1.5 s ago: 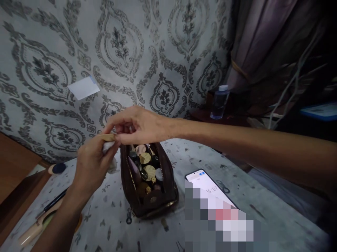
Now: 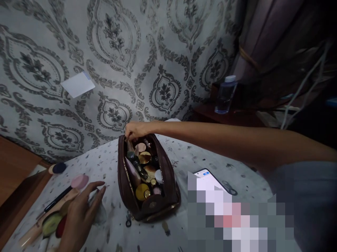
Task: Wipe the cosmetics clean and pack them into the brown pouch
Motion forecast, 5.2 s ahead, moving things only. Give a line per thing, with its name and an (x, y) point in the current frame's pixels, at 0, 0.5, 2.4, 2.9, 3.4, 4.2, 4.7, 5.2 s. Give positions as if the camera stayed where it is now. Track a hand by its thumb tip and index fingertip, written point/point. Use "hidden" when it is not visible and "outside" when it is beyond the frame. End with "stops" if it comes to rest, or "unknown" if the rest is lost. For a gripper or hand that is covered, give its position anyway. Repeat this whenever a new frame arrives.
beige bottle with navy cap: (57, 169) (57, 169) (55, 171) (64, 191) (84, 236) outside outside (103, 251)
white cleaning wipe: (98, 209) (99, 217) hidden hidden (80, 246) outside (103, 245) (93, 251)
left hand: (105, 190)/(104, 186) (104, 196)/(104, 191) (52, 170)/(57, 163) unknown
right hand: (131, 139)/(131, 143) (133, 138)/(131, 140) outside outside outside/(98, 223) outside/(105, 228) outside/(107, 236) outside/(107, 236)

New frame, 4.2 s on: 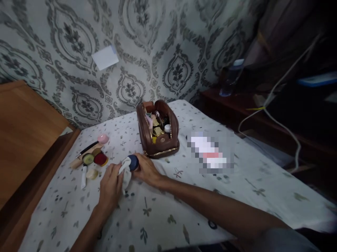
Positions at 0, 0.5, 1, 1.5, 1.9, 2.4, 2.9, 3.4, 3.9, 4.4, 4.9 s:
beige bottle with navy cap: (132, 163) (137, 164) (132, 163) (136, 162) (134, 162) (127, 174) (129, 166) (132, 170) (138, 164) (133, 165) (131, 165)
white cleaning wipe: (125, 174) (132, 162) (125, 165) (133, 168) (131, 166) (121, 168) (120, 171) (125, 165) (125, 161) (120, 164) (129, 168)
left hand: (122, 171)/(125, 166) (131, 155)/(130, 155) (125, 162)/(125, 157) (133, 171)/(125, 157) (136, 166)/(131, 159) (125, 161)/(122, 161) (126, 161)/(128, 158) (130, 155)/(131, 154) (130, 158)/(128, 152) (121, 157)/(124, 152) (135, 167)/(128, 154)
right hand: (132, 171)/(130, 159) (132, 173)/(131, 163) (131, 172)/(131, 163) (130, 177)/(131, 163) (130, 176)/(129, 162) (131, 178)/(124, 167) (124, 178)/(128, 157) (126, 182)/(129, 159) (130, 171)/(137, 161) (130, 171)/(137, 164) (137, 160)/(135, 166)

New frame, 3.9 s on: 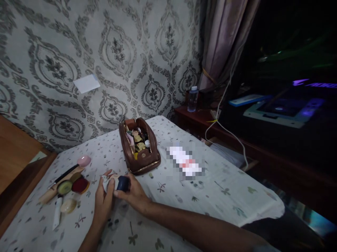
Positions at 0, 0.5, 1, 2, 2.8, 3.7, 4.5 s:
beige bottle with navy cap: (120, 183) (116, 186) (115, 184) (118, 191) (111, 198) (112, 190) (113, 196)
white cleaning wipe: (107, 183) (101, 186) (112, 190) (110, 191) (104, 194) (102, 197) (98, 203)
left hand: (112, 178)/(111, 171) (103, 178)/(106, 172) (118, 187)/(110, 175) (111, 187)/(113, 180) (107, 184)/(109, 187) (112, 194)/(109, 186) (102, 201)/(108, 191)
right hand: (113, 193)/(120, 180) (112, 193)/(120, 184) (119, 179)/(118, 186) (122, 175)/(115, 195) (111, 212)/(107, 190) (111, 203)/(113, 181) (114, 186)/(112, 188)

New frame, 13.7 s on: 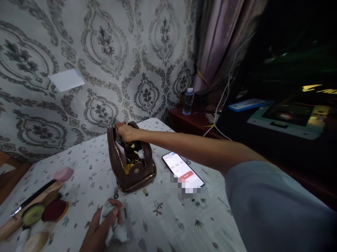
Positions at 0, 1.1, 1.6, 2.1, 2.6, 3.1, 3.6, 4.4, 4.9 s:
white cleaning wipe: (113, 223) (118, 129) (117, 129) (113, 127) (103, 132) (109, 137) (88, 155) (85, 210) (81, 213)
left hand: (118, 202)/(119, 209) (117, 133)/(114, 133) (117, 133)/(116, 136) (118, 130)/(113, 133) (113, 131)/(109, 133) (112, 138)/(110, 141) (99, 150)/(97, 151) (88, 200)/(93, 196) (83, 205)/(91, 199)

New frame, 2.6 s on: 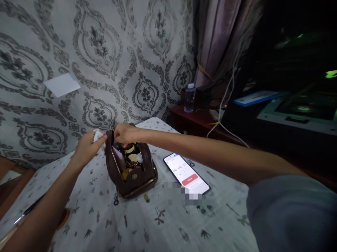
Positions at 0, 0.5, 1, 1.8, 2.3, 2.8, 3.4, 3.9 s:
white cleaning wipe: (98, 137) (105, 141) (84, 162) (84, 218) (81, 221) (83, 218) (82, 219) hidden
left hand: (109, 136)/(106, 137) (109, 143)/(107, 146) (94, 157)/(93, 156) (87, 207)/(93, 202) (82, 213)/(91, 206) (86, 212)/(92, 209) (86, 212)/(92, 209) (29, 179)/(38, 174)
right hand: (119, 141)/(118, 144) (118, 156)/(117, 160) (132, 134)/(132, 137) outside (79, 200)/(88, 194) (122, 138)/(117, 131) (121, 137)/(115, 133) (80, 161)/(80, 158)

